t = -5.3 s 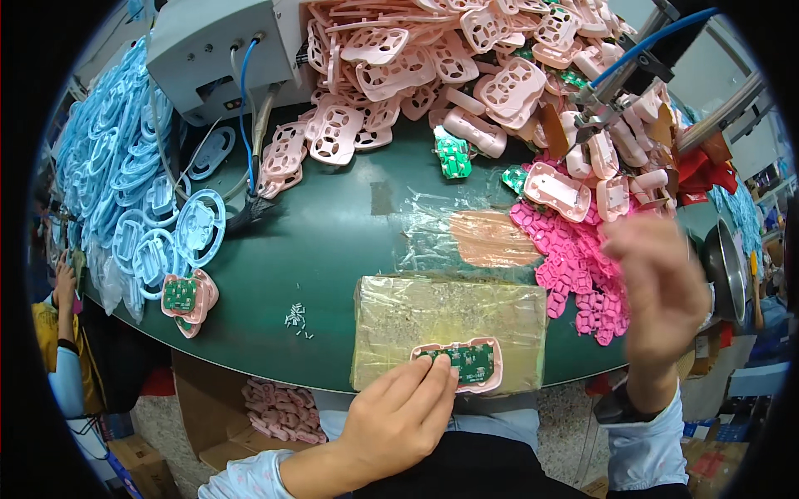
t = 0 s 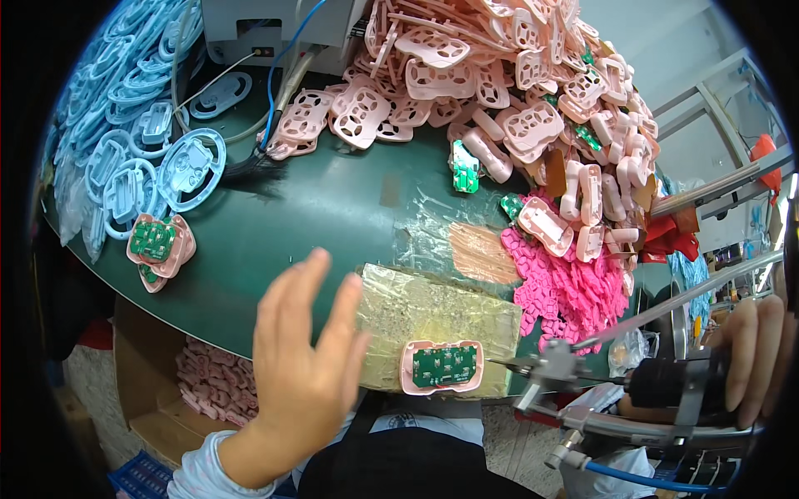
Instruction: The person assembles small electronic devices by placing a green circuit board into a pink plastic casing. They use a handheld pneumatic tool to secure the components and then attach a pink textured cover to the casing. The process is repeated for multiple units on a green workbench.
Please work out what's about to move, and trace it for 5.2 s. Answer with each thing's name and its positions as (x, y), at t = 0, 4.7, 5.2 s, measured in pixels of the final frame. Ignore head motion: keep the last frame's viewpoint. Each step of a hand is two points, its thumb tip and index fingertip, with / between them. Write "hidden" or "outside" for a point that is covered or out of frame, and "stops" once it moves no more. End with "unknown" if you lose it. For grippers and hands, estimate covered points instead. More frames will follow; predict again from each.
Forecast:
pink plastic casing base: (442, 367) (467, 370) (469, 370)
green circuit board: (443, 366) (467, 367) (467, 369)
pneumatic screwdriver with blue hose: (662, 384) (679, 307) (686, 232)
left hand: (356, 324)/(344, 294) (462, 387)/(475, 357) (447, 401)/(467, 352)

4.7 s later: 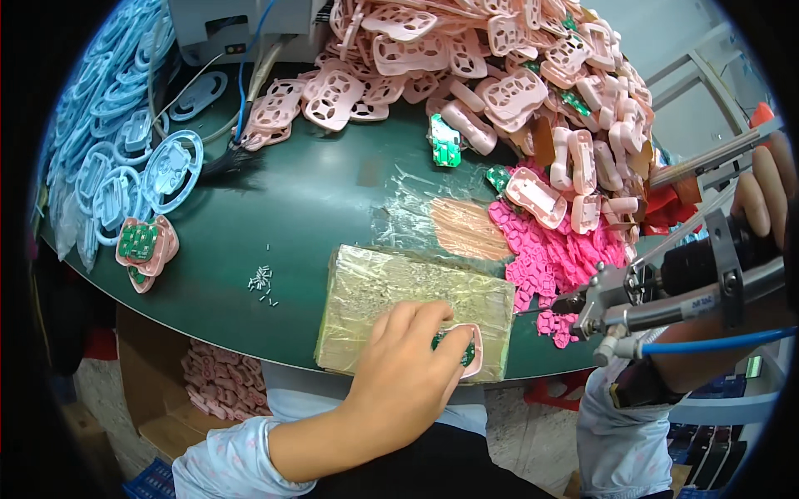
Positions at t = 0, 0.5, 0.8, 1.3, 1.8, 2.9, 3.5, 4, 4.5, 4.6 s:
pink plastic casing base: (449, 351) (450, 351) (451, 348) (447, 374) (423, 350) stops
green circuit board: (449, 348) (446, 350) (448, 344) (443, 362) (420, 344) (419, 345) (426, 345) (424, 344) stops
pneumatic screwdriver with blue hose: (680, 272) (684, 192) (681, 34) stops
left hand: (451, 370)/(462, 338) (436, 386)/(453, 333) (441, 382)/(449, 328) (443, 403)/(458, 339) (429, 379)/(432, 329) (418, 382)/(425, 338) (418, 370)/(421, 340) (416, 370)/(419, 340) (399, 367)/(422, 341) (394, 371)/(426, 342)

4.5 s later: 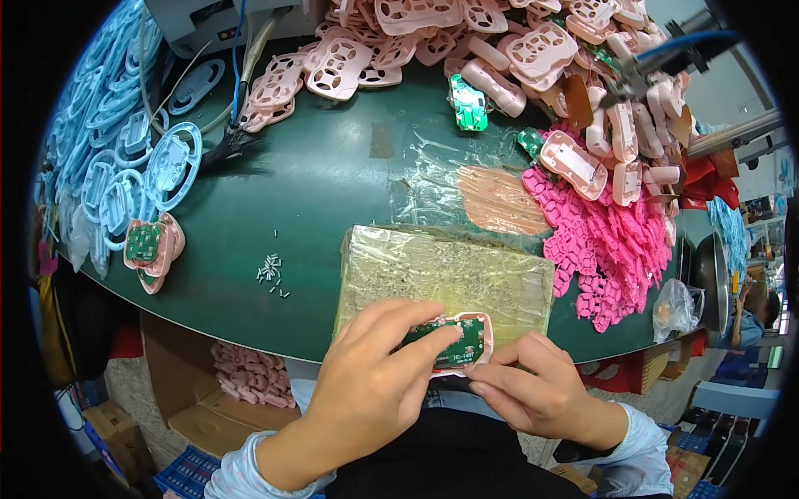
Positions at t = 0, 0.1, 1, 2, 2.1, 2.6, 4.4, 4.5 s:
pink perforated cover: (338, 67) (338, 67) (338, 67) (338, 67) (338, 67) (333, 59) (497, 359) (501, 364)
shiny green circuit board: (468, 104) (468, 104) (468, 104) (459, 94) (476, 103) (480, 115) stops
left hand: (426, 360)/(451, 332) (420, 363)/(456, 333) (431, 371)/(449, 331) (326, 291)/(314, 253) (316, 171)/(307, 136) (328, 95)/(324, 48) (497, 383)/(497, 335) (498, 384)/(498, 337)
right hand: (480, 388)/(476, 371) (480, 388)/(480, 372) (498, 386)/(494, 368) (446, 132)/(459, 102) (461, 147)/(474, 114) (598, 292)/(605, 274) (510, 339)/(517, 323) (510, 339)/(517, 324)

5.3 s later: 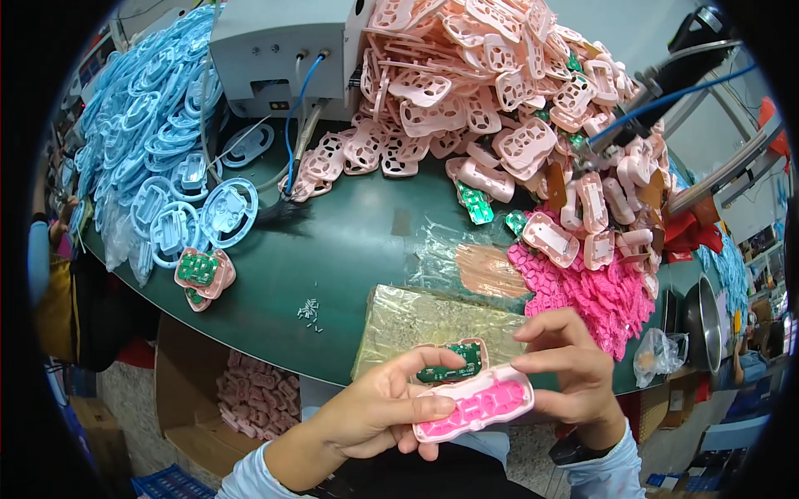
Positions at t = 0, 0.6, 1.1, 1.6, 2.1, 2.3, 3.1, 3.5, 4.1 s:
pink plastic casing base: (452, 361) (443, 370) (467, 369) (462, 373) (469, 394) (469, 391) (471, 390) (466, 401) (481, 398)
pink perforated cover: (474, 404) (482, 369) (464, 375) (464, 382) (476, 400) (475, 399) (480, 397) (481, 404) (497, 397)
magenta rubber button pad: (474, 408) (485, 368) (474, 372) (472, 388) (473, 413) (473, 409) (475, 408) hidden hidden
left hand: (445, 401)/(458, 365) (432, 403)/(422, 340) (439, 410)/(442, 355) (443, 405)/(439, 364) (442, 427)/(442, 382) (449, 433)/(448, 381) (447, 420)/(444, 377) (467, 431)/(461, 389) (488, 423)/(486, 381)
right hand: (514, 407)/(512, 366) (517, 356)/(510, 353) (504, 362)/(499, 357) (501, 379)/(510, 347) (506, 404)/(496, 373) (507, 393)/(495, 366) (507, 398)/(495, 363) (502, 402)/(486, 367) (523, 340)/(499, 371)

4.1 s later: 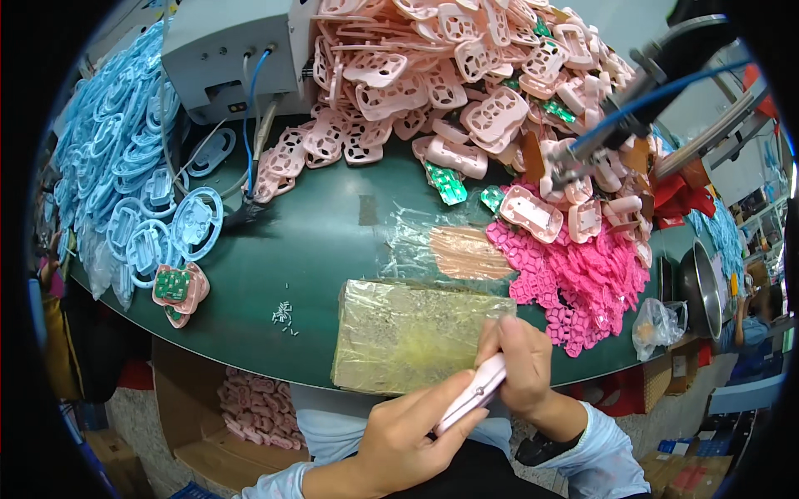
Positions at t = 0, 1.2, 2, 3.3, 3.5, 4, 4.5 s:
pink plastic casing base: (467, 393) (473, 387) (463, 391) (449, 379) (453, 364) (439, 362) (446, 380)
green circuit board: hidden hidden hidden hidden (433, 361) (437, 371) (451, 378)
pink perforated cover: (476, 399) (474, 403) (468, 405) (445, 368) (456, 338) (490, 310) (379, 349)
magenta rubber button pad: hidden (465, 394) hidden (441, 364) (450, 337) (435, 356) (447, 358)
left hand: (478, 419)/(469, 375) (440, 399)/(466, 361) (436, 432)/(445, 384) (417, 371)/(422, 344) (428, 375)/(407, 323) (428, 379)/(396, 310) (347, 341)/(374, 312)
right hand: (506, 328)/(484, 362) (494, 406)/(484, 383) (512, 396)/(490, 352) (473, 392)/(461, 353) (476, 360)/(471, 328) (509, 337)/(494, 322) (475, 379)/(462, 352)

